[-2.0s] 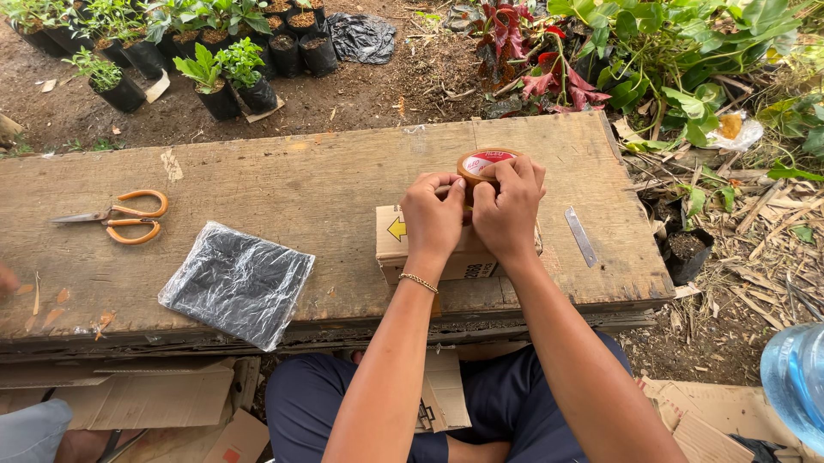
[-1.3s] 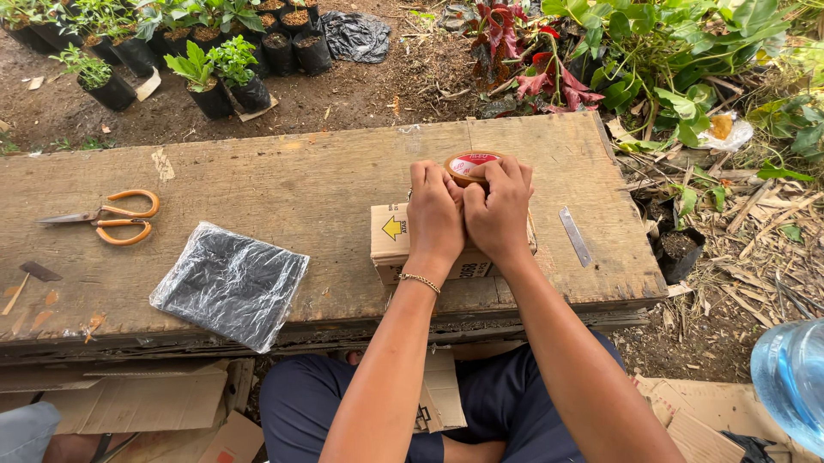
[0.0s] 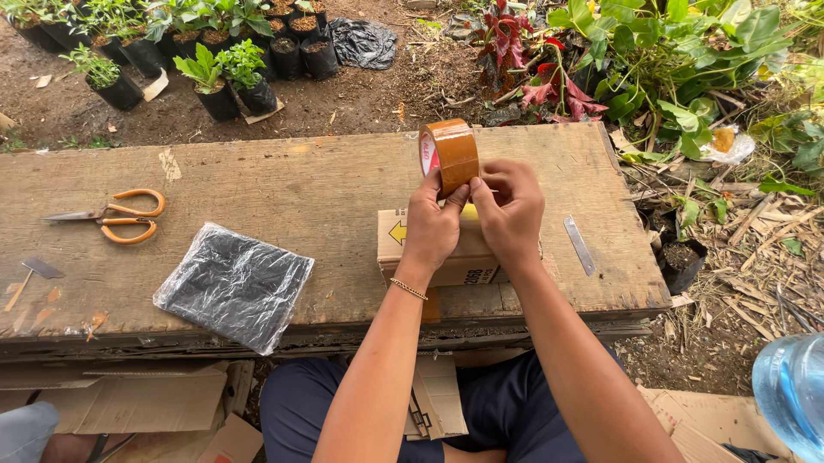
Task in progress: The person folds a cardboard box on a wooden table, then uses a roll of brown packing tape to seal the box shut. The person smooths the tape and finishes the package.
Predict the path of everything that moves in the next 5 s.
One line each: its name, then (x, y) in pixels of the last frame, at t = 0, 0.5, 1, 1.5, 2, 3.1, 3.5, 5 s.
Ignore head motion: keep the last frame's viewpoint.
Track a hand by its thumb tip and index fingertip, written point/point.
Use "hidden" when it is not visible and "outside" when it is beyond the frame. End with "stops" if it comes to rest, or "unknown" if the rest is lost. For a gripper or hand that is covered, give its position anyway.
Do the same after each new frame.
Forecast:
roll of brown packing tape: (448, 156) (451, 161) (451, 161) (454, 164) stops
left hand: (468, 186)/(470, 168) (465, 192)/(466, 172) (465, 191)/(465, 179) (468, 194)/(466, 189) (469, 198)/(467, 192) (469, 206)/(474, 194) stops
right hand: (479, 180)/(483, 169) (475, 188)/(476, 159) (475, 187)/(478, 168) (481, 186)/(486, 177) (486, 182)/(487, 172) (492, 191)/(499, 183) (487, 190)/(492, 174) (492, 195)/(493, 185)

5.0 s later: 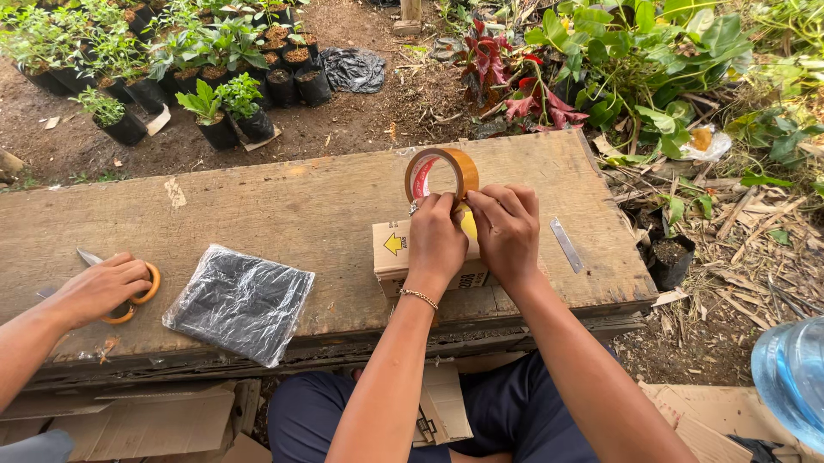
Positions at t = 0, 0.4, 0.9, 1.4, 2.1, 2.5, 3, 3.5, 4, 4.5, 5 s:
roll of brown packing tape: (442, 179) (444, 176) (443, 178) (446, 176) (447, 175) (444, 177) (445, 178) (441, 178) (458, 183) (448, 187) (449, 208)
left hand: (457, 214)/(457, 207) (460, 213)/(458, 209) (461, 208)/(455, 203) (460, 208)/(457, 203) (459, 208)/(457, 203) (462, 203)/(458, 196) (461, 203)/(459, 193) (462, 203)/(457, 198) (473, 212)/(465, 172) (436, 194)/(440, 189) (415, 191)/(418, 183)
right hand: (473, 204)/(473, 194) (474, 202)/(476, 195) (474, 199)/(478, 192) (473, 199)/(472, 186) (471, 195)/(474, 191) (473, 198)/(480, 186) (470, 197)/(471, 177) (473, 196)/(474, 192) (484, 200)/(483, 195) (478, 218)/(480, 182) (451, 238)/(459, 222)

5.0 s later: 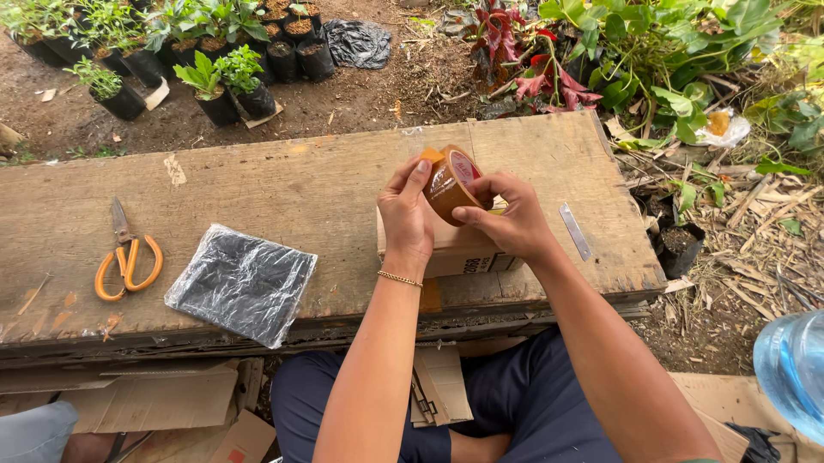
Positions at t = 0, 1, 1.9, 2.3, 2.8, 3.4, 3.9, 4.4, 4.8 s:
roll of brown packing tape: (456, 184) (469, 200) (467, 217) (458, 216) (466, 229) stops
left hand: (421, 166)/(424, 157) (417, 168)/(419, 159) (452, 161)/(455, 165) (440, 160)/(444, 162) (449, 173)/(449, 176) (450, 177)/(448, 182) (449, 195)/(447, 195) (449, 190)/(443, 197) (443, 207)/(446, 202)
right hand: (457, 215)/(466, 199) (482, 233)/(472, 191) (458, 227)/(463, 215) (451, 248)/(446, 227) (465, 244)/(461, 227) (447, 245)/(462, 219) (451, 246)/(455, 226) stops

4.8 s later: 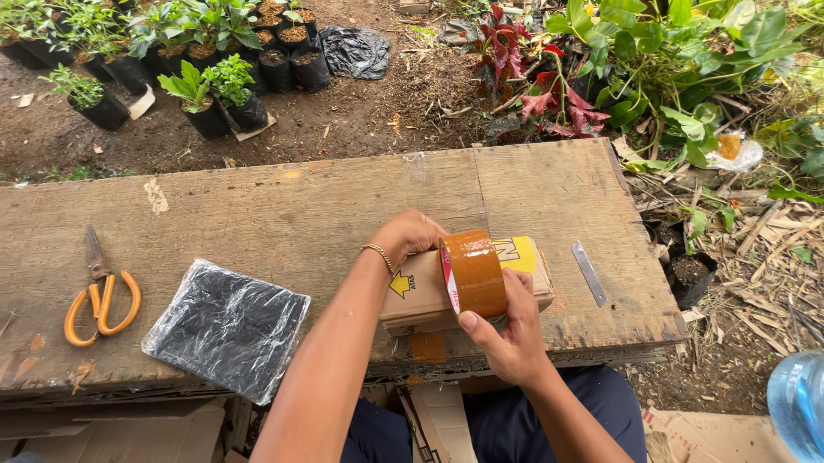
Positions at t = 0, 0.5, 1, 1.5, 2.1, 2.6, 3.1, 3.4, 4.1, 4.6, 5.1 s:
roll of brown packing tape: (472, 274) (472, 273) (469, 274) (473, 278) (482, 320) (486, 331) (494, 343) (491, 341) (491, 388) (483, 404) (495, 418)
small cardboard box with yellow print: (466, 284) (466, 284) (466, 284) (457, 283) (462, 285) (455, 284) (472, 295) (476, 298) (473, 289) (473, 295) (475, 314)
left hand: (448, 248)/(451, 241) (444, 242)/(438, 232) (397, 188)/(412, 181) (463, 338)/(434, 260) (472, 335)/(440, 248) (443, 352)/(439, 257) (438, 348)/(457, 261) (447, 342)/(432, 258) (452, 342)/(427, 251) (448, 347)/(424, 255) (443, 347)/(420, 301)
right hand: (463, 317)/(464, 288) (463, 316)/(464, 289) (466, 323)/(460, 285) (500, 260)/(468, 256) (483, 283)/(469, 298) (483, 300)/(469, 307) (489, 320)/(475, 319) (501, 313)/(474, 325) (498, 359)/(480, 368) (489, 378)/(472, 381) (500, 386)/(481, 391)

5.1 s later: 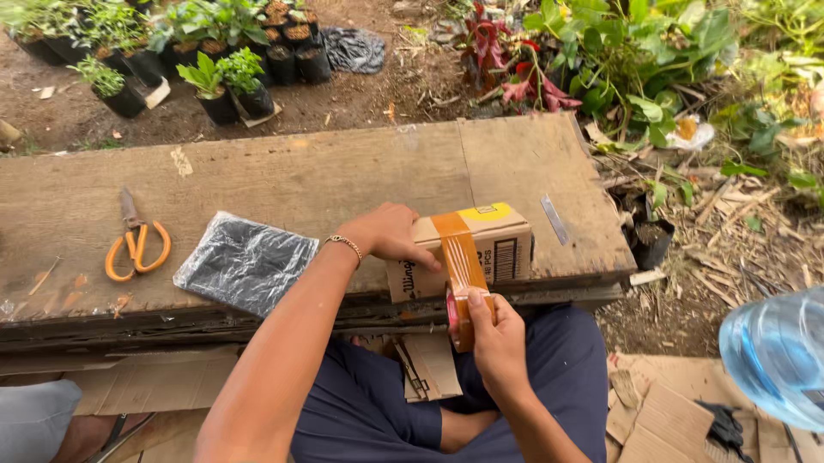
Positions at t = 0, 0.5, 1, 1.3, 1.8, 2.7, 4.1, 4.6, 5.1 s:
roll of brown packing tape: (471, 319) (452, 255) (453, 242) (460, 292) (455, 305) (450, 231) (454, 320) (456, 266) (450, 231)
small cardboard box with yellow print: (458, 252) (448, 240) (443, 222) (446, 223) (444, 228) (444, 225) (448, 240) (450, 236) (444, 227)
left hand: (430, 269)/(412, 240) (418, 233)/(413, 194) (426, 263)/(408, 188) (433, 262)/(409, 187) (428, 266)/(409, 204) (423, 277)/(409, 195) (412, 275)/(415, 200) (423, 257)/(419, 214) (413, 259)/(410, 209)
right hand: (476, 292)/(461, 300) (447, 227)/(444, 233) (458, 217)/(443, 235) (461, 261)/(448, 278) (458, 278)/(446, 293) (454, 201)/(441, 217) (461, 290)/(447, 303) (460, 240)/(454, 251) (459, 201)/(438, 219)

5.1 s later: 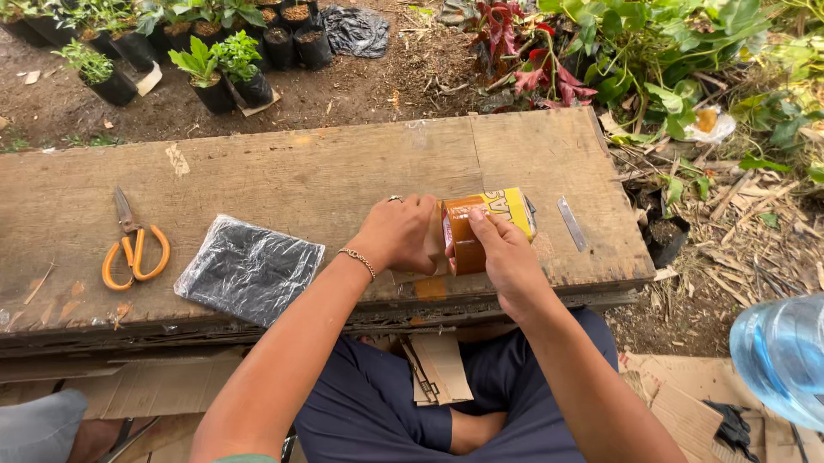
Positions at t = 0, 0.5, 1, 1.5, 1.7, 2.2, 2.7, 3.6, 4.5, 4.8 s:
roll of brown packing tape: (467, 239) (478, 300) (472, 320) (486, 302) (480, 262) (471, 223) (474, 299) (470, 251) (478, 286) (475, 299)
left hand: (426, 264)/(422, 210) (437, 269)/(421, 213) (435, 271)/(423, 217) (434, 261)/(431, 240) (435, 238)/(438, 211) (445, 264)/(432, 187) (451, 262)/(436, 185) (443, 231)/(436, 203) (448, 257)/(435, 185) (452, 263)/(435, 193)
right hand: (477, 207)/(454, 226) (487, 273)/(468, 282) (480, 299)/(462, 307) (485, 279)/(471, 287) (480, 227)/(462, 238) (486, 200)/(469, 208) (481, 275)/(472, 290) (470, 218)/(459, 229) (485, 261)/(472, 275) (485, 271)/(472, 287)

